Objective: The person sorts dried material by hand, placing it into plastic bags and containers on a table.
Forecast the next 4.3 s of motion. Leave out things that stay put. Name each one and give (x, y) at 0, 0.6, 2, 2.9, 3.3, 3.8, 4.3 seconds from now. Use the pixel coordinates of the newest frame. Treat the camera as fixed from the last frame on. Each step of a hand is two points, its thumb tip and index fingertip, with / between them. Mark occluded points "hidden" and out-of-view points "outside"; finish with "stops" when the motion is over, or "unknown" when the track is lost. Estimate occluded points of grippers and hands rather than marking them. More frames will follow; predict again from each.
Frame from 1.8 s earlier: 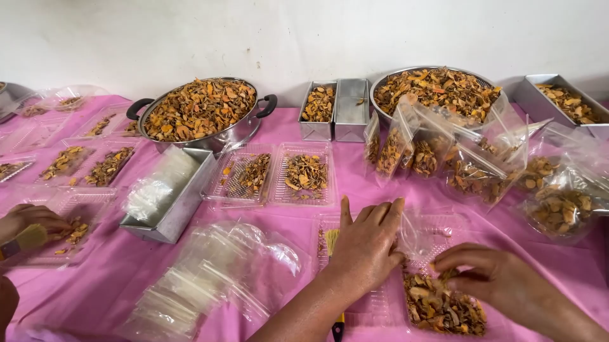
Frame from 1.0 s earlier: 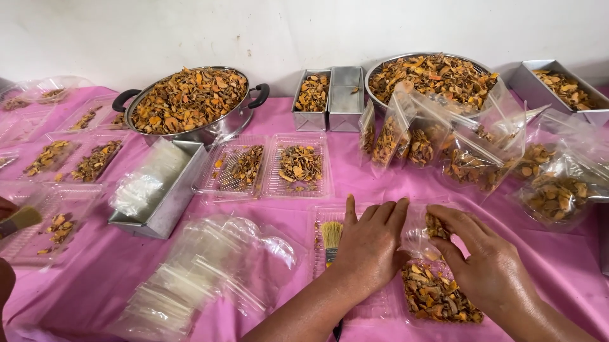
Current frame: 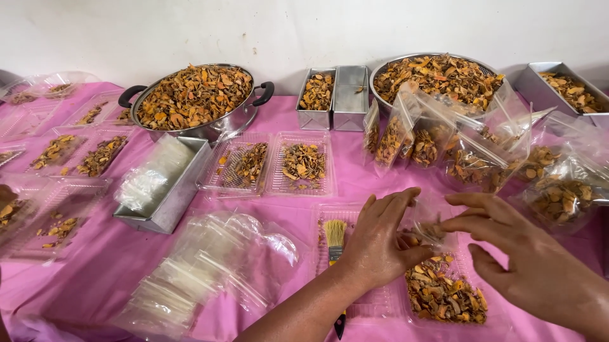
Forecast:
left hand: (442, 256)/(416, 190) (440, 257)/(429, 197) (395, 247)/(402, 187) (415, 249)/(404, 191) (419, 250)/(408, 190) (426, 251)/(416, 197) (415, 252)/(407, 183)
right hand: (471, 249)/(436, 232) (443, 257)/(420, 253) (431, 297)/(412, 289) (433, 236)/(429, 203) (454, 225)/(446, 213) (418, 260)/(405, 246) (449, 255)/(428, 219)

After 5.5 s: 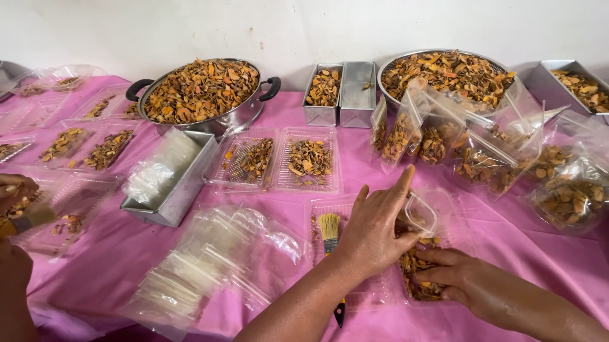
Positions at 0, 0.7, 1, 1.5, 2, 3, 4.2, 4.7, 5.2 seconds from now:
clear zip bag of dried slices: (415, 215) (422, 223) (418, 215) (425, 222) (419, 217) (395, 205) (410, 211) (409, 213) (412, 216)
left hand: (418, 236)/(408, 168) (396, 240)/(411, 173) (417, 240)/(409, 171) (432, 237)/(416, 172) (436, 240)/(408, 169) (399, 226)/(385, 153) (419, 234)/(395, 160) (439, 235)/(393, 149) (436, 233)/(402, 165)
right hand: (443, 295)/(411, 279) (435, 218)/(425, 202) (427, 215)/(426, 202) (431, 244)/(417, 213) (429, 242)/(409, 222) (417, 269)/(404, 247) (430, 204)/(431, 189) (427, 231)/(422, 216) (423, 230)/(407, 234)

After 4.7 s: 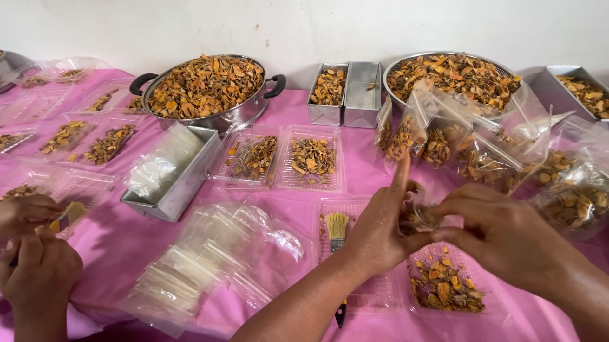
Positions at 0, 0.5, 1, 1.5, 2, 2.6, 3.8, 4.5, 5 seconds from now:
clear zip bag of dried slices: (417, 214) (420, 217) (421, 207) (412, 207) (421, 211) (421, 210) (411, 203) stops
left hand: (447, 237)/(403, 150) (444, 235)/(413, 165) (417, 233)/(407, 181) (411, 230)/(407, 178) (415, 237)/(415, 184) (431, 232)/(415, 184) (411, 225)/(399, 157) (412, 223)/(397, 157) (407, 227)/(398, 158)
right hand: (435, 233)/(429, 217) (430, 231)/(413, 236) (465, 226)/(454, 209) (442, 282)/(419, 271) (451, 212)/(443, 194) (429, 241)/(420, 204) (431, 255)/(416, 226) (412, 248)/(408, 201) (445, 265)/(425, 249)

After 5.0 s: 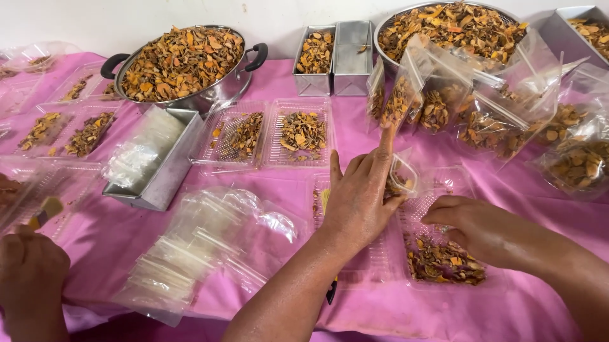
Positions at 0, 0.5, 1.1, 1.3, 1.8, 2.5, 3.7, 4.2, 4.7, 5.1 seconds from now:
clear zip bag of dried slices: (402, 178) (406, 180) (407, 185) (414, 188) (420, 185) (419, 194) (409, 196) (412, 192) (426, 200) (406, 171)
left hand: (402, 203)/(388, 129) (404, 205)/(391, 131) (412, 210)/(390, 129) (430, 216)/(392, 130) (434, 210)/(385, 125) (437, 218)/(388, 123) (405, 177)/(408, 169) (403, 174)/(405, 165) (417, 191)/(422, 176) (392, 166)/(394, 151)
right hand: (443, 239)/(423, 223) (452, 276)/(402, 267) (434, 261)/(425, 260) (469, 195)/(461, 180) (446, 174)/(428, 162) (447, 202)/(420, 181) (449, 197)/(420, 190) (447, 200)/(417, 170) (438, 207)/(408, 211) (493, 208)/(467, 170)

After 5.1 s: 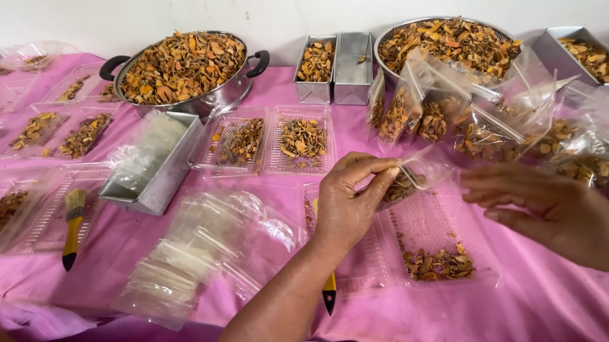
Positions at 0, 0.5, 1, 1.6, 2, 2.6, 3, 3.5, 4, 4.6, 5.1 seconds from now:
clear zip bag of dried slices: (409, 181) (397, 180) (388, 178) (400, 181) (401, 186) (398, 176) (394, 174) (393, 176) (395, 176) (404, 182) (404, 191)
left hand: (395, 175)/(398, 160) (384, 165)/(385, 155) (368, 158)/(367, 145) (386, 167)/(388, 155) (390, 168)/(392, 161) (377, 162)/(374, 148) (370, 157)/(369, 145) (372, 158)/(369, 146) (375, 159)/(372, 146) (387, 166)/(385, 153) (394, 170)/(395, 161)
right hand: (492, 218)/(466, 180) (473, 266)/(434, 265) (470, 268)/(441, 272) (478, 158)/(470, 148) (423, 159)/(407, 147) (450, 199)/(440, 193) (420, 280)/(393, 232) (408, 282)/(407, 269) (440, 282)/(411, 276) (460, 232)/(448, 225) (429, 164)/(421, 156)

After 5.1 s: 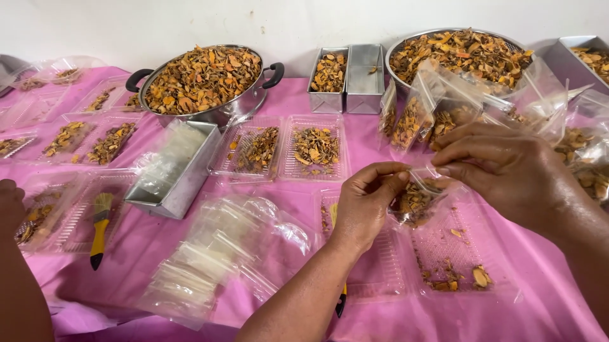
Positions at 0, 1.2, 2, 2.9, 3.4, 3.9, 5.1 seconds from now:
clear zip bag of dried slices: (417, 197) (415, 201) (409, 185) (408, 185) (405, 186) (408, 185) (412, 199)
left hand: (407, 177)/(407, 168) (405, 180)/(405, 170) (394, 169)/(392, 158) (388, 168)/(387, 158) (386, 167)/(383, 157) (388, 170)/(387, 159) (403, 181)/(402, 172)
right hand: (441, 171)/(433, 163) (447, 198)/(423, 182) (487, 175)/(481, 172) (486, 282)/(436, 290) (497, 285)/(445, 289) (479, 292)/(470, 297) (441, 198)/(425, 181)

